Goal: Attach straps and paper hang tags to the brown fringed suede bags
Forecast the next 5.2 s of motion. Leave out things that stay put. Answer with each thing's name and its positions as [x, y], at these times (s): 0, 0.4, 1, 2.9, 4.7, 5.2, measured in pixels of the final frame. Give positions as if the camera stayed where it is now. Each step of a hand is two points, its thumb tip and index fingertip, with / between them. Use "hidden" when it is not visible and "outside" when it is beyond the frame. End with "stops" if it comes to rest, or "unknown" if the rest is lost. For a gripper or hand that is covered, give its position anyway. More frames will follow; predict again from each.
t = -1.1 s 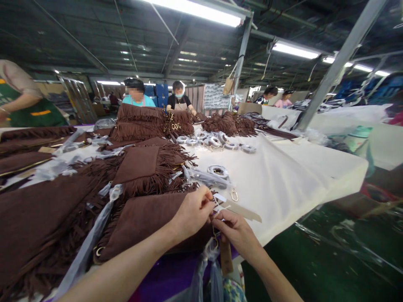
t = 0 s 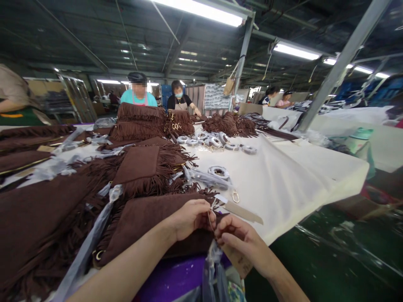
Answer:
brown paper hang tag: [238, 258] [228, 247] [223, 230] hidden hidden hidden
left hand: [214, 211]/[210, 214] [210, 220]/[210, 214] [217, 225]/[224, 209] unknown
right hand: [222, 233]/[219, 232] [239, 250]/[226, 224] [220, 226]/[215, 234] unknown

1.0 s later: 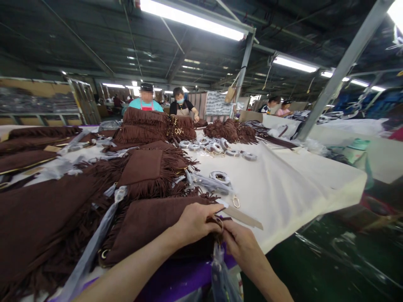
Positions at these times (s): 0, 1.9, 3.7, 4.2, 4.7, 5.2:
brown paper hang tag: hidden hidden outside outside [62, 221] [194, 200]

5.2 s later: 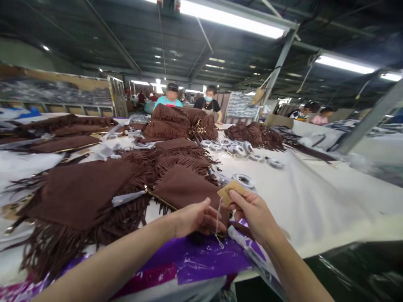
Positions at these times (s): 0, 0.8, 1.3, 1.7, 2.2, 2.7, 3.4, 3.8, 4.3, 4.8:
brown fringed suede bag: [186, 190] [195, 189] [198, 195] [198, 197] [196, 197] [195, 197] [196, 197] [195, 197] [194, 196] [193, 193]
brown paper hang tag: [231, 193] [249, 225] [260, 243] [243, 252] [248, 248] [247, 244] [248, 244] [248, 244] [238, 243] [240, 233]
left hand: [212, 196]/[219, 219] [248, 224]/[244, 232] [239, 245]/[233, 249] [231, 227]/[223, 248] [223, 240]/[217, 236] [217, 245]/[213, 239] [222, 247]/[215, 243] [214, 231]/[217, 240] [213, 226]/[216, 232] [225, 211]/[226, 216]
right hand: [227, 191]/[225, 196] [256, 222]/[243, 205] [244, 265]/[242, 273] [217, 274]/[210, 279] [226, 253]/[218, 261] [233, 247]/[228, 254] [230, 243]/[225, 254] [228, 242]/[223, 253] [231, 240]/[226, 239] [229, 223]/[227, 231]

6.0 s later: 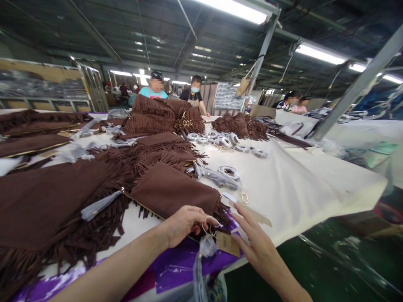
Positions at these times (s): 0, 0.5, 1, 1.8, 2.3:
brown fringed suede bag: [173, 192] [172, 193] [173, 195] [165, 197] [173, 204]
brown paper hang tag: [228, 243] [229, 244] [225, 233] [227, 189] [206, 223]
left hand: [208, 224]/[205, 225] [208, 222]/[206, 225] [216, 240]/[228, 240] [219, 200]/[220, 182] [126, 216]/[135, 217]
right hand: [236, 233]/[227, 218] [233, 248]/[231, 245] [217, 226]/[216, 220] unknown

